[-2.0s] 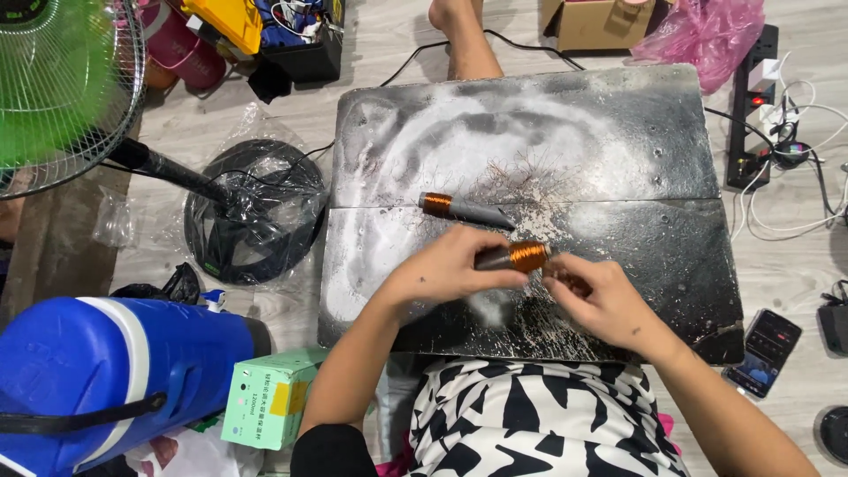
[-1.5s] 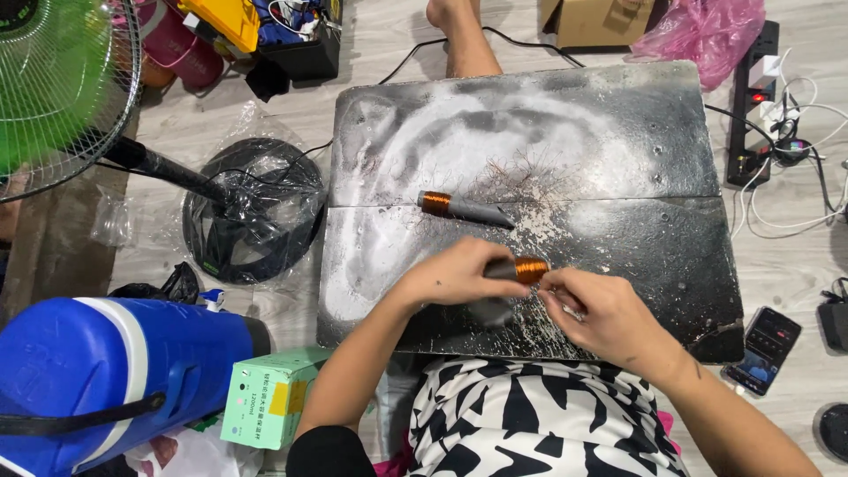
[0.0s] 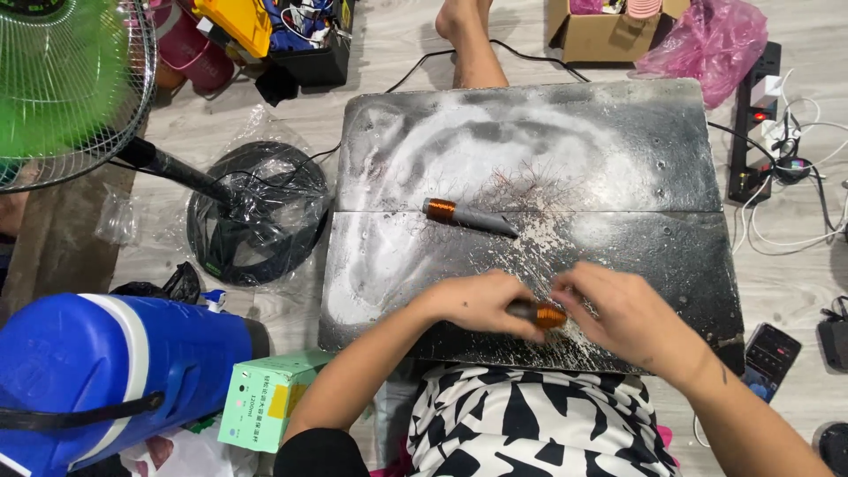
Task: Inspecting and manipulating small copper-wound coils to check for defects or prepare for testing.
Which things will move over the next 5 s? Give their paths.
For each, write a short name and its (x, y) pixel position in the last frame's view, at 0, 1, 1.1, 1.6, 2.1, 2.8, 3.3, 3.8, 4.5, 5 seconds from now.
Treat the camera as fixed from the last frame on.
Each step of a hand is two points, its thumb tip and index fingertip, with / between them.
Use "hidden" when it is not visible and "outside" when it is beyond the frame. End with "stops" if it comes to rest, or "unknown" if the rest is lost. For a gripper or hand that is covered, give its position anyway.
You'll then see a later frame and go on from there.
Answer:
dark spool with bulging copper winding: (537, 313) (522, 263) (521, 253) (532, 278) (526, 256) (491, 195) (512, 254) (500, 197) (507, 204) (500, 223)
left hand: (535, 334)/(523, 328) (530, 289)/(520, 280) (529, 278)/(520, 269) (537, 298)/(525, 295) (527, 290)/(523, 275) (512, 220)/(507, 208) (512, 277)/(521, 263) (508, 223)/(503, 220) (515, 224)/(507, 226) (504, 232)/(501, 245)
right hand: (567, 293)/(557, 288) (560, 290)/(551, 284) (564, 291)/(550, 284) (560, 280)/(555, 274) (551, 218)/(544, 215) (530, 223)/(525, 221) (538, 205)/(528, 206) (534, 224)/(534, 222) (527, 223)/(524, 217) (527, 222)/(522, 220)

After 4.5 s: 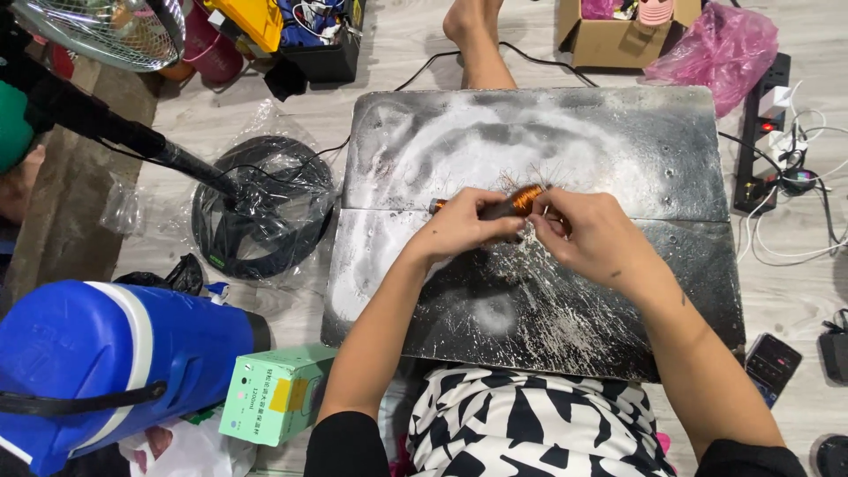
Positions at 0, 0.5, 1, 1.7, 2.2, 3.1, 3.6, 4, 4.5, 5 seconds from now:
dark spool with bulging copper winding: (517, 204) (510, 222) (522, 264) (498, 201) (485, 182) (465, 175) (464, 175) (474, 178) (487, 187) (491, 192)
left hand: (525, 225)/(516, 226) (515, 232)/(511, 244) (519, 278)/(514, 271) (510, 194)/(520, 205) (503, 174)/(507, 180) (465, 156)/(482, 172) (465, 157)/(478, 171) (476, 160)/(490, 173) (493, 171)/(504, 186) (504, 180)/(510, 193)
right hand: (538, 223)/(535, 217) (538, 222)/(533, 220) (541, 238)/(534, 232) (561, 193)/(560, 193) (546, 224)/(541, 224) (533, 202)/(542, 177) (544, 192)/(549, 181) (541, 195)/(545, 188) (534, 203)/(537, 196) (527, 208)/(533, 205)

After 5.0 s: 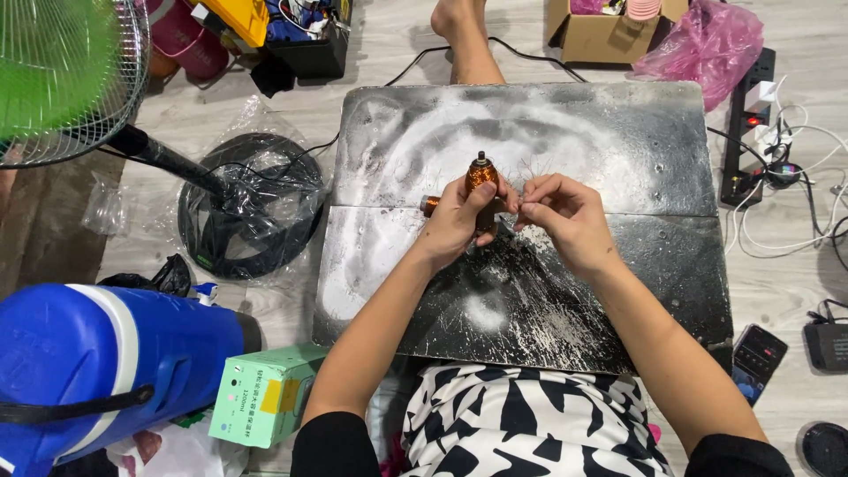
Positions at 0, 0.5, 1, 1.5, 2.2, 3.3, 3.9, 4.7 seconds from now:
left hand: (495, 177)/(501, 190) (490, 174)/(497, 191) (495, 173)/(506, 192) (497, 177)/(507, 199) (504, 186)/(512, 202) (502, 176)/(507, 190) (523, 195)/(513, 208) (520, 199)/(513, 205)
right hand: (518, 205)/(524, 202) (525, 212)/(529, 207) (535, 217)/(542, 210) (538, 218)/(529, 215) (535, 218)/(528, 227) (528, 226)/(524, 217) (539, 211)/(540, 206) (544, 200)/(543, 203)

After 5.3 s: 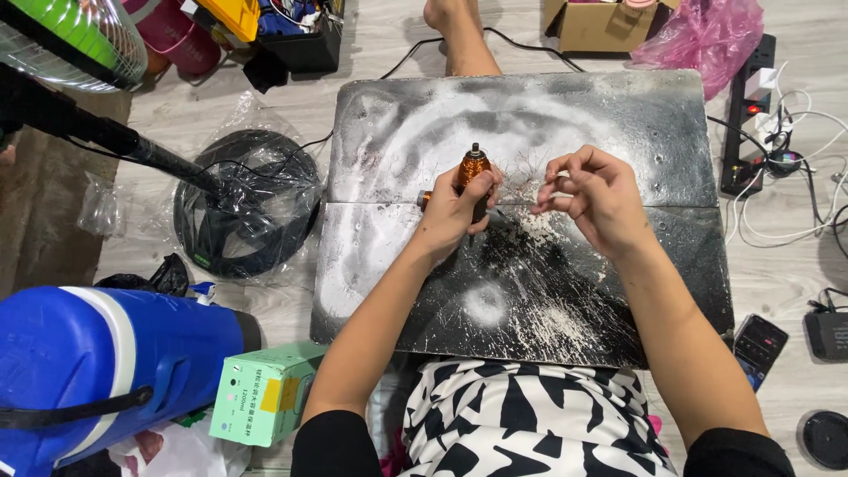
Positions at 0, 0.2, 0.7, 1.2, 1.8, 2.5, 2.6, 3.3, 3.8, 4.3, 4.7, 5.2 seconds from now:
dark spool with bulging copper winding: (474, 180) (471, 180) (470, 185) (469, 187) (479, 188) (499, 189) (500, 189) (507, 193) (496, 188) (499, 194) stops
left hand: (491, 169)/(496, 183) (487, 162)/(498, 172) (495, 176)/(494, 180) (505, 182)/(494, 192) (508, 190)/(498, 182) (495, 189)/(519, 171) (493, 184)/(514, 173) (522, 186)/(531, 178) (510, 180)/(516, 171) (514, 184)/(523, 177) (509, 181)/(521, 179) (502, 183)/(517, 181)
right hand: (570, 170)/(573, 175) (584, 167)/(584, 170) (566, 173)/(567, 176) (548, 176)/(561, 154) (545, 182)/(545, 183) (551, 177)/(554, 184) (549, 178)/(551, 186) (530, 189)/(533, 193) (548, 190)/(546, 181) (534, 201)/(540, 180) (533, 199)/(536, 201) (534, 198)/(536, 196)

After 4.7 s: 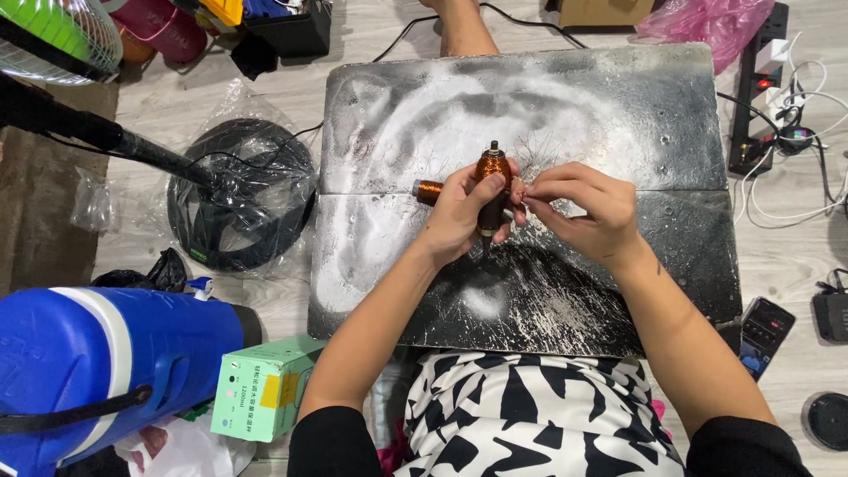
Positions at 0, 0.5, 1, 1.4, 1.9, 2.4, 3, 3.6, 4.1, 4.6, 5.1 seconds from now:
left hand: (503, 171)/(516, 167) (496, 173)/(512, 170) (505, 186)/(522, 191) (506, 185)/(523, 189) (504, 182)/(523, 184) (509, 181)/(514, 191) (510, 185)/(515, 192) (508, 179)/(508, 190) (516, 189)/(521, 192) (520, 196)/(525, 192) (514, 185)/(518, 185)
right hand: (529, 189)/(531, 191) (529, 188)/(532, 186) (532, 200)/(533, 200) (530, 203)/(532, 205) (531, 202)/(537, 206) (535, 202)/(539, 205) (540, 203)/(533, 211) (541, 193)/(539, 195) (549, 185)/(545, 203) (548, 193)/(544, 206) (542, 191)/(536, 198)

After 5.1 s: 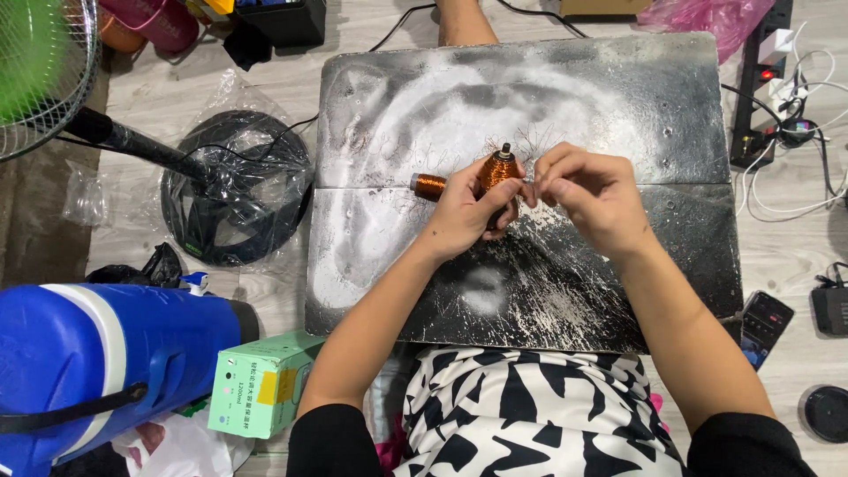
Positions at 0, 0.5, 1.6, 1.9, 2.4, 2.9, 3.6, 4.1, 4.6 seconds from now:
left hand: (516, 178)/(520, 178) (516, 174)/(519, 172) (518, 181)/(518, 166) (519, 184)/(518, 167) (529, 195)/(529, 172) (535, 191)/(533, 168) (528, 185)/(522, 168) (519, 184)/(512, 171) (525, 193)/(520, 178)
right hand: (545, 185)/(538, 191) (555, 181)/(546, 182) (549, 184)/(554, 188) (544, 188)/(550, 192) (542, 186)/(543, 183) (548, 192)/(543, 190) (548, 186)/(539, 184) (552, 190)/(545, 186) (557, 201)/(554, 181)

